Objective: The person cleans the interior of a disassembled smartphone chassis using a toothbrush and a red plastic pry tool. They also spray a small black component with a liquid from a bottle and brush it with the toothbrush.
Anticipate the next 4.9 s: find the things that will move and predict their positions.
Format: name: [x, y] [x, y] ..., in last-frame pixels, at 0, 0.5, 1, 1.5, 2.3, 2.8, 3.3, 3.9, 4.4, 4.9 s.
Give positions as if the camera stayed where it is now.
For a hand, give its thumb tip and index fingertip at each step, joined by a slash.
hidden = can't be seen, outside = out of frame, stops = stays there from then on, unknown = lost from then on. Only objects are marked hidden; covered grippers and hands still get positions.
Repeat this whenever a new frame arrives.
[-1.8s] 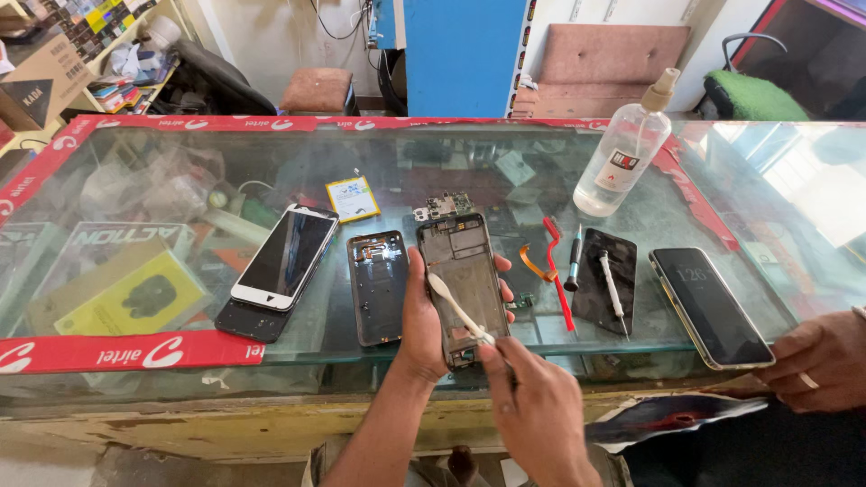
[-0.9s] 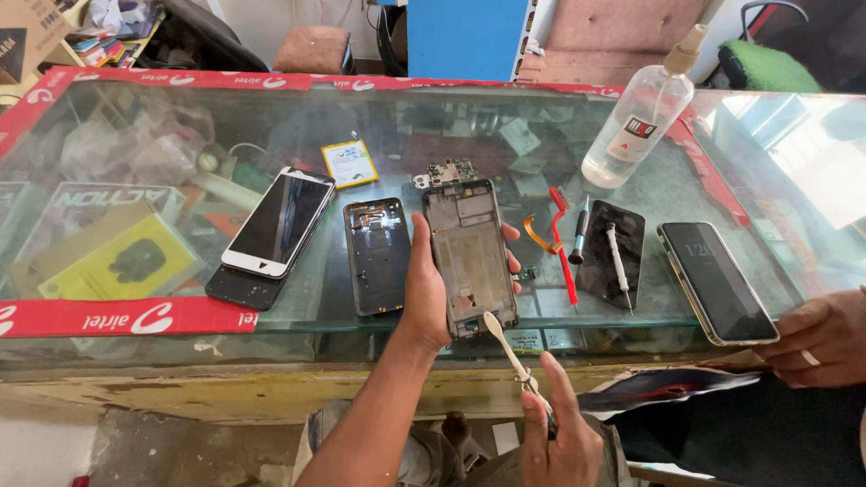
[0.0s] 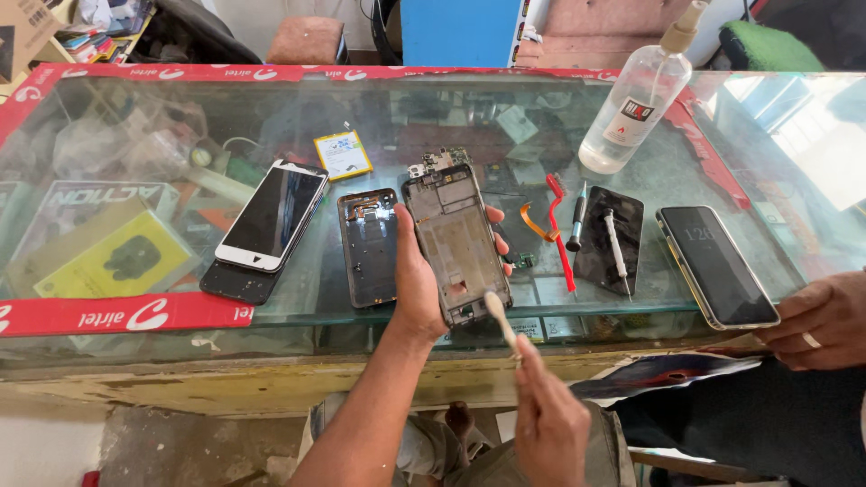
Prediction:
gray smartphone chassis: [457, 243] [457, 243] [458, 242] [464, 244] [475, 257] [468, 254] [472, 257] [472, 252] [468, 254] [480, 262]
white toothbrush: [511, 344] [522, 334] [466, 345] [457, 307] [494, 237] [482, 257] [511, 246] [518, 301] [528, 311] [524, 226]
left hand: [391, 205]/[489, 210] [394, 202]/[492, 211] [394, 202]/[489, 209] [416, 206]/[495, 216] [431, 215]/[498, 220] [408, 210]/[505, 224] [416, 208]/[500, 219] [411, 202]/[518, 219] [406, 203]/[495, 198] [479, 235]/[497, 228]
right hand: [517, 379]/[524, 343] [525, 370]/[535, 334] [481, 385]/[479, 342] [472, 354]/[474, 309] [506, 277]/[509, 229] [498, 307]/[504, 256] [518, 294]/[527, 247] [520, 341]/[532, 294] [535, 352]/[545, 310] [534, 275]/[544, 230]

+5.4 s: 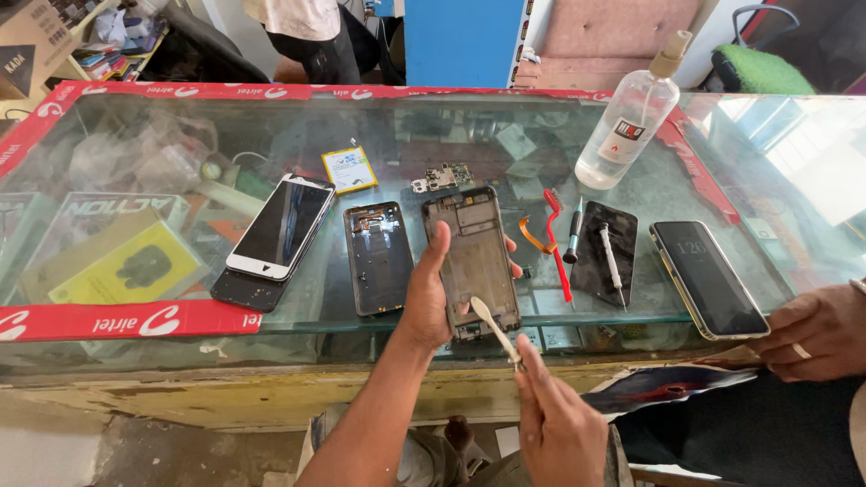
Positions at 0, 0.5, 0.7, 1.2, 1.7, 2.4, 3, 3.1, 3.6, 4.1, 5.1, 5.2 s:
gray smartphone chassis: [471, 261] [471, 261] [471, 261] [471, 262] [458, 255] [460, 257] [459, 255] [458, 256] [453, 254] [466, 262] [466, 259] [463, 255]
white toothbrush: [505, 342] [466, 299] [481, 267] [516, 307] [480, 370] [571, 279] [528, 257] stops
red plastic brush: [555, 245] [555, 245] [555, 245] [555, 245] [555, 245] [555, 245] [555, 241] [554, 239] [594, 200] [504, 273] [466, 301] [478, 346]
left hand: [434, 224]/[496, 228] [412, 220]/[498, 228] [417, 218]/[499, 231] [414, 219]/[498, 232] [397, 216]/[487, 228] [400, 218]/[483, 222] [399, 216]/[482, 222] [397, 215]/[481, 221] [395, 212]/[478, 217] [414, 216]/[496, 227] [420, 215]/[500, 227] [418, 221]/[488, 225]
right hand: [516, 379]/[523, 337] [484, 339]/[483, 291] [496, 309]/[496, 263] [526, 354]/[528, 307] [498, 403]/[495, 359] [578, 319]/[590, 299] [570, 273]/[578, 270] [567, 275]/[577, 270] [605, 268]/[608, 236] [522, 330]/[519, 333] [492, 358]/[493, 370] [498, 386]/[497, 396]

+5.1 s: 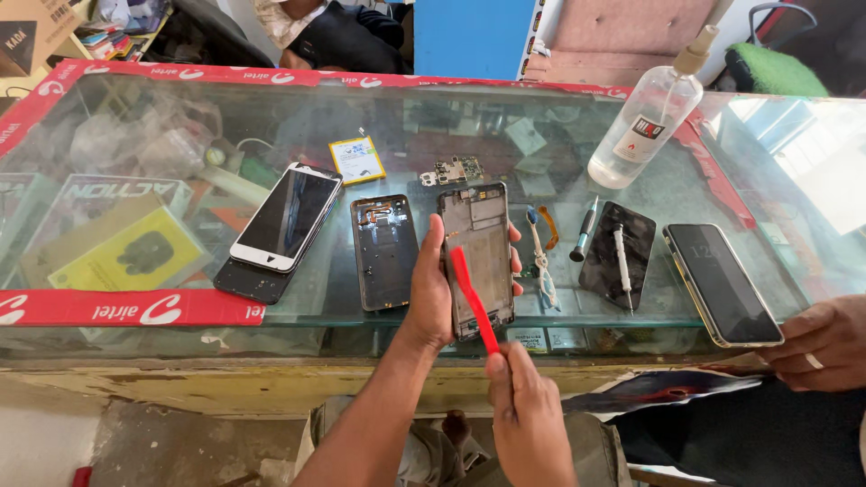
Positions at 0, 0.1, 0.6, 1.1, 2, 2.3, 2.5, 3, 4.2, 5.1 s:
red plastic brush: [474, 300] [483, 347] [474, 313] [465, 328] [499, 261] [473, 257] [475, 250] [477, 249] [520, 257] [508, 369]
left hand: [430, 211]/[512, 227] [428, 217]/[500, 224] [424, 215]/[494, 221] [424, 214]/[494, 222] [429, 222]/[485, 190] [432, 221]/[491, 189] [434, 222]/[492, 191] [430, 218]/[489, 186] [425, 224]/[485, 195] [422, 218]/[480, 187]
right hand: [498, 360]/[498, 372] [502, 388]/[501, 399] [501, 370]/[501, 326] [496, 393]/[489, 347] [507, 314]/[506, 269] [520, 316]/[518, 265] [508, 317]/[507, 270] [505, 329]/[499, 278] [525, 327]/[532, 288] [531, 425]/[527, 389]

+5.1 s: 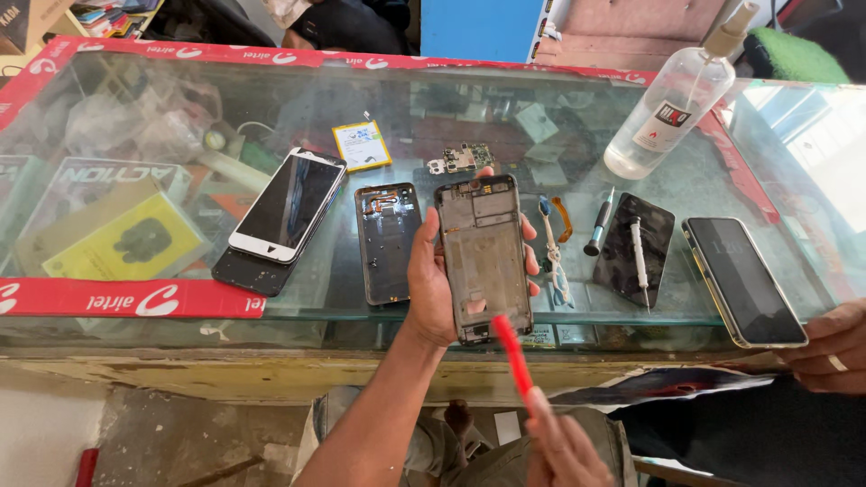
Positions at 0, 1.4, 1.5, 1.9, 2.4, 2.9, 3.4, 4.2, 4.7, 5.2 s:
gray smartphone chassis: [484, 257] [483, 253] [481, 253] [496, 272] [499, 270] [493, 263] [492, 262] [493, 259] [503, 269] [503, 266]
red plastic brush: [518, 365] [547, 300] [547, 294] [560, 298] [562, 374] [556, 349] [550, 303] [565, 360] [568, 370] [561, 326]
left hand: [429, 206]/[491, 173] [450, 222]/[512, 208] [486, 235]/[500, 215] [504, 252]/[506, 222] [504, 251]/[503, 222] [499, 244]/[491, 214] [497, 243]/[492, 214] [503, 248]/[499, 220] stops
right hand: [540, 421]/[536, 384] [564, 356]/[574, 322] [567, 359]/[577, 324] [577, 359]/[591, 322] [580, 428]/[591, 395] [573, 402]/[583, 369] [572, 371]/[579, 329] [591, 412]/[598, 372] [585, 416]/[594, 376] [585, 386]/[594, 346]

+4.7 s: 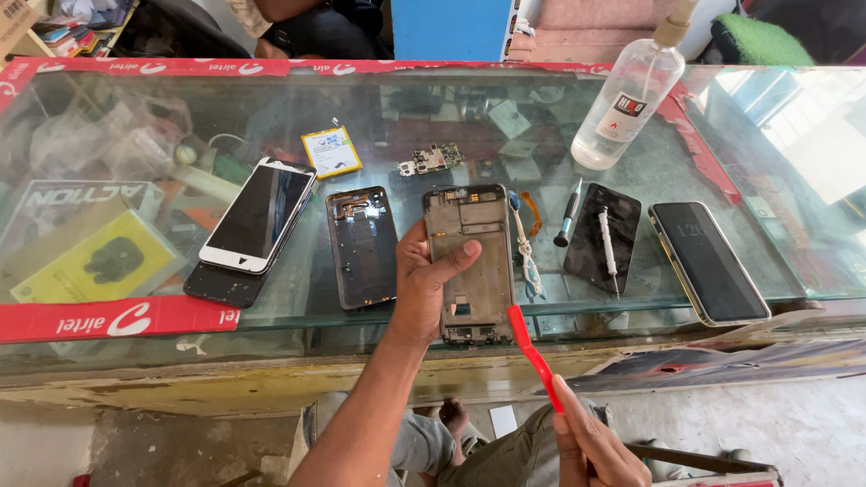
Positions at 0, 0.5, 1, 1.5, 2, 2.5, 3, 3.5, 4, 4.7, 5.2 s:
gray smartphone chassis: [470, 264] [469, 261] [471, 265] [470, 263] [470, 261] [460, 256] [458, 260] [456, 254] [454, 246] [425, 251] [427, 241]
red plastic brush: [536, 358] [529, 316] [525, 264] [524, 259] [526, 249] [612, 388] [585, 363] [580, 360] [541, 342] [454, 319] [468, 326]
left hand: [478, 244]/[470, 219] [474, 245]/[466, 218] [477, 249]/[471, 221] [476, 245]/[472, 219] [475, 244]/[471, 218] [458, 235]/[457, 209] [456, 234]/[458, 212] [457, 234]/[456, 207] [410, 198]/[479, 190] [389, 206]/[430, 196] [395, 214]/[406, 172]
right hand: [554, 402]/[560, 362] [555, 373]/[560, 333] [547, 334]/[554, 291] [545, 325]/[549, 282] [543, 314]/[552, 273] [628, 455]/[639, 410] [610, 421]/[587, 369] [604, 417]/[574, 371] [568, 397]/[546, 357] [476, 371]/[478, 330] [493, 389]/[496, 347]

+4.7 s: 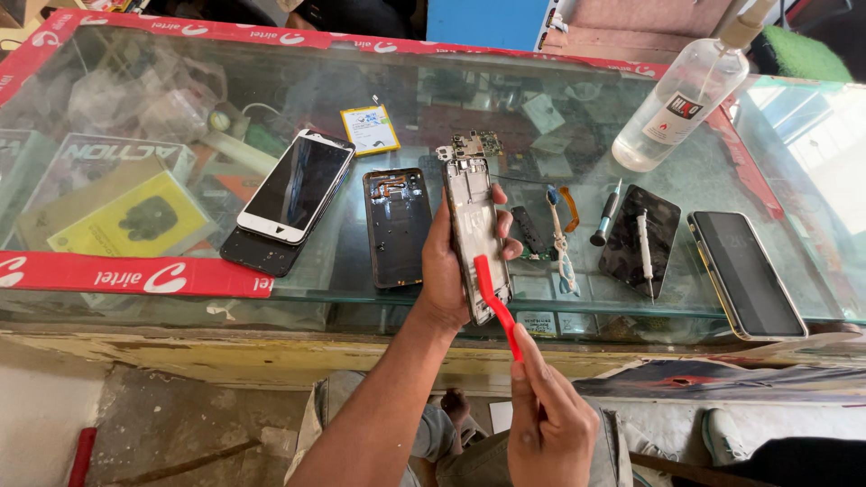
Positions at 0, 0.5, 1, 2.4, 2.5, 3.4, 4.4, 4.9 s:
gray smartphone chassis: [476, 238] [480, 228] [479, 226] [499, 236] [495, 234] [496, 239] [494, 231] [502, 246]
red plastic brush: [499, 310] [518, 318] [517, 303] [506, 252] [498, 237] [534, 365] [520, 315] [525, 296]
left hand: [444, 189]/[488, 181] [452, 197]/[462, 155] [453, 192]/[459, 155] [479, 203]/[466, 163] [480, 200]/[467, 158] [468, 204]/[478, 159] [473, 197]/[480, 158] [477, 199]/[485, 158]
right hand: [519, 364]/[525, 323] [540, 384]/[550, 342] [540, 380]/[545, 332] [542, 338]/[541, 287] [539, 333]/[534, 275] [553, 413]/[559, 369] [549, 398]/[562, 356] [553, 373]/[560, 326]

